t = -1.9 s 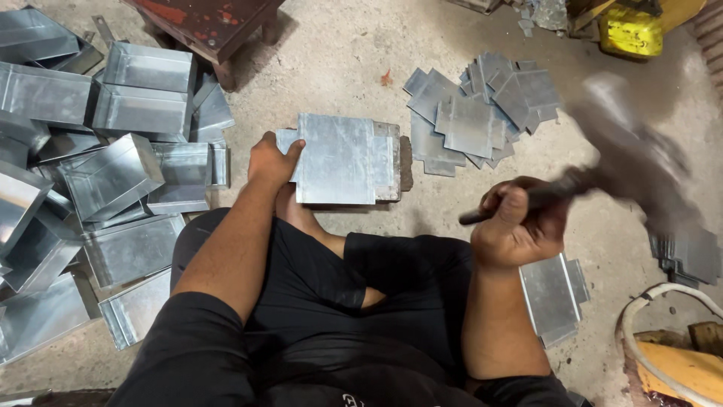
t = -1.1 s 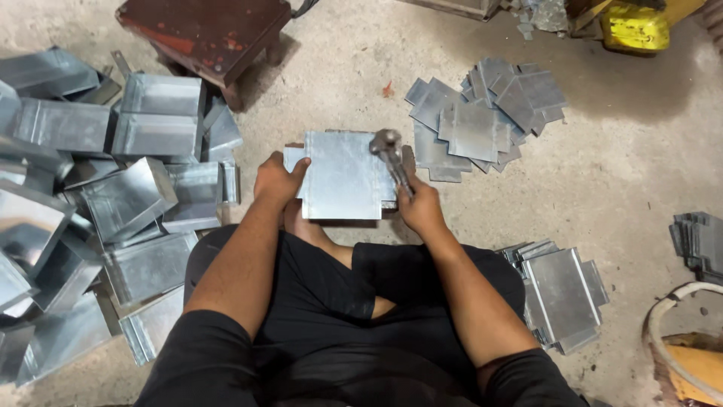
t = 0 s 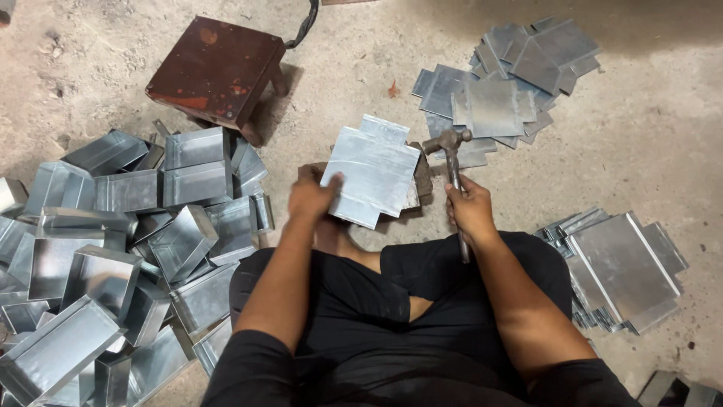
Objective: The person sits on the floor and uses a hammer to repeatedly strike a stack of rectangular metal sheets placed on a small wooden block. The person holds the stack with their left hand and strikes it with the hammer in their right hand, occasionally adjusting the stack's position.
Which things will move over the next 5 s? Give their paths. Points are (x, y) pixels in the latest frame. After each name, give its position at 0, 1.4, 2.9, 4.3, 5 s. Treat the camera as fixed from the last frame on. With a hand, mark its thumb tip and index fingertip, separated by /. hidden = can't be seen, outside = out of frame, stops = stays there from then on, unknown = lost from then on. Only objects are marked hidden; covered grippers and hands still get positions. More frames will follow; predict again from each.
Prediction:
ball-peen hammer: (454, 175) (444, 150) (431, 145) (420, 184) (424, 207)
notched flat metal sheet: (372, 171) (362, 176) (355, 190) (471, 84) (471, 84)
left hand: (337, 177)/(315, 175) (326, 172)/(311, 179) (318, 179)/(299, 184) (369, 202)/(367, 193) (361, 246)/(357, 234)
right hand: (445, 186)/(444, 180) (452, 182)/(460, 157) (437, 173)/(449, 150) (415, 205)/(427, 203) (416, 230)/(427, 185)

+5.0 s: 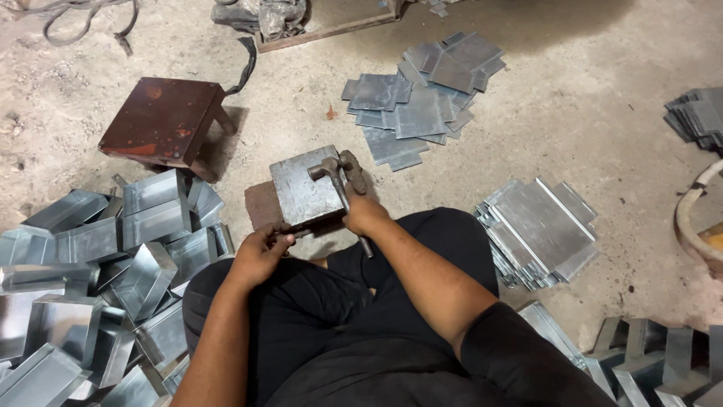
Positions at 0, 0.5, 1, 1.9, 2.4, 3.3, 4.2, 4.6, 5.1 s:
ball-peen hammer: (343, 197) (339, 195) (341, 199) (326, 213) (329, 210) (353, 217) stops
notched flat metal sheet: (542, 226) (542, 226) (542, 226) (542, 226) (542, 226) (561, 226) (512, 181) (294, 185) (282, 200)
left hand: (291, 240)/(288, 231) (288, 241)/(287, 229) (249, 230)/(248, 229) (314, 214)/(310, 214) (320, 213)/(317, 213) (294, 231)/(292, 230) (290, 208)/(297, 210) (248, 195)/(273, 198) (260, 196)/(263, 199)
right hand: (346, 221)/(349, 181) (340, 222)/(347, 182) (336, 222)/(354, 184) (306, 222)/(316, 186) (329, 242)/(328, 209) (500, 209)/(552, 197) (544, 165)/(536, 142) (344, 204)/(319, 198) (324, 226)/(319, 216)

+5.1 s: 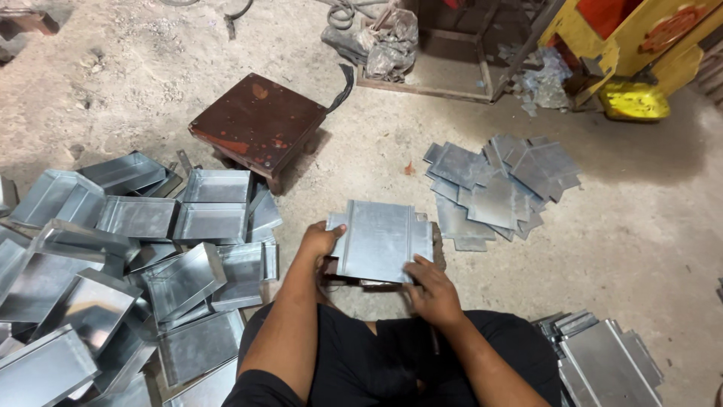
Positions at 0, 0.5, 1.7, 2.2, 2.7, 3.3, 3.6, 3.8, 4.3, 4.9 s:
ball-peen hammer: (429, 276) (435, 273) (670, 285) (502, 244) (447, 255) (425, 267) (699, 308) (644, 362) outside (662, 255)
notched flat metal sheet: (378, 241) (350, 228) (359, 220) (358, 217) (359, 219) (359, 215) (363, 219) stops
left hand: (344, 226)/(339, 228) (300, 217)/(300, 226) (335, 216)/(310, 226) (335, 213)/(311, 224) (335, 212)/(310, 221) (336, 211)/(310, 221) (340, 214)/(314, 223) stops
right hand: (412, 282)/(412, 270) (431, 288)/(436, 274) (632, 303)/(602, 277) (507, 274)/(482, 278) (457, 280)/(445, 297) (455, 287)/(450, 303) (619, 313)/(581, 282) (583, 343)/(534, 310) (695, 341)/(631, 303) (603, 288)/(557, 278)

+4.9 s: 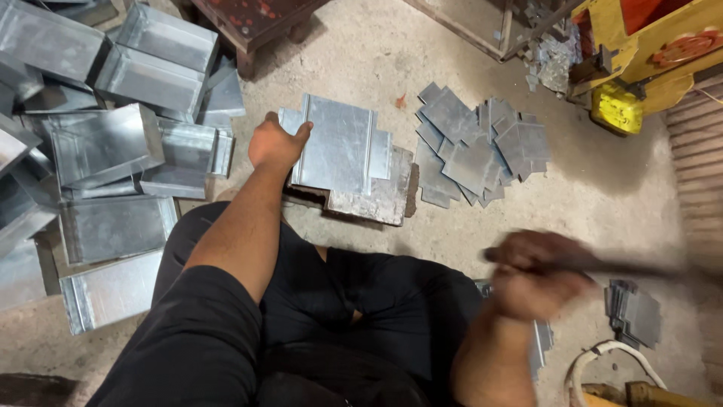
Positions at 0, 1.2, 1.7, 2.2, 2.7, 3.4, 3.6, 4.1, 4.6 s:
ball-peen hammer: (633, 269) (482, 180) (383, 203) (564, 346) (650, 365) (642, 343) (407, 214) (618, 371) (614, 255)
notched flat metal sheet: (336, 144) (336, 149) (335, 150) (337, 150) (337, 155) (334, 163) stops
right hand: (569, 283)/(527, 262) (468, 220)/(450, 232) (388, 229)/(388, 241) (536, 342)/(506, 291) (600, 354)/(568, 307) (578, 318)/(566, 276) (413, 246)/(414, 242) (557, 349)/(547, 297) (515, 263)/(499, 251)

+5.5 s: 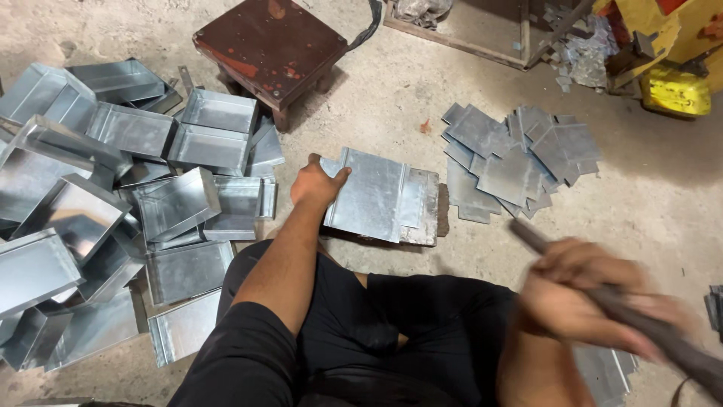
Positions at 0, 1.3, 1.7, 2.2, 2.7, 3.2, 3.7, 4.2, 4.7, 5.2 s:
ball-peen hammer: (655, 333) (661, 295) (448, 198) (421, 217) (413, 215) (413, 216) (423, 219) (428, 223) (677, 306) (483, 195)
notched flat metal sheet: (368, 194) (372, 200) (370, 199) (368, 201) (367, 201) (366, 204) (365, 203) (366, 204) (366, 212) (368, 206)
right hand: (606, 337)/(588, 286) (608, 300)/(583, 260) (455, 225)/(449, 222) (435, 236)/(430, 236) (419, 238)/(420, 235) (417, 237)/(419, 237) (420, 230)/(417, 238) (421, 235)/(421, 238) (601, 274)/(611, 260) (468, 228)/(473, 222)

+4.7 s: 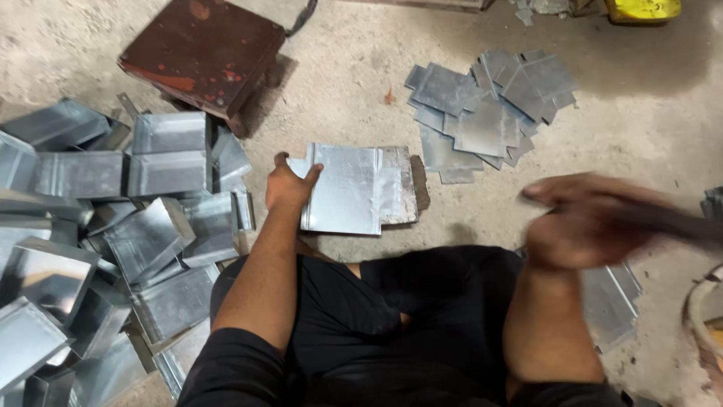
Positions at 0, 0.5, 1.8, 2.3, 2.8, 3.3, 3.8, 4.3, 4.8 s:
ball-peen hammer: (667, 222) (455, 142) (421, 159) (410, 180) (424, 171) (414, 180) (425, 163) (433, 184) (456, 194)
notched flat metal sheet: (343, 189) (344, 182) (344, 182) (342, 187) (340, 191) (341, 190) (346, 188) (342, 185) (367, 166)
left hand: (322, 166)/(281, 153) (324, 163)/(282, 149) (323, 161)/(283, 148) (322, 164)/(283, 149) (321, 169)/(283, 154) (318, 168)/(284, 157) (318, 171)/(287, 161) (297, 165)/(294, 177) (317, 198)/(328, 187)
right hand: (582, 205)/(591, 185) (446, 181)/(451, 172) (428, 192)/(434, 185) (418, 197)/(426, 181) (422, 198)/(429, 176) (416, 200)/(409, 193) (421, 198)/(423, 179) (414, 200)/(415, 200) (451, 179)/(452, 189)

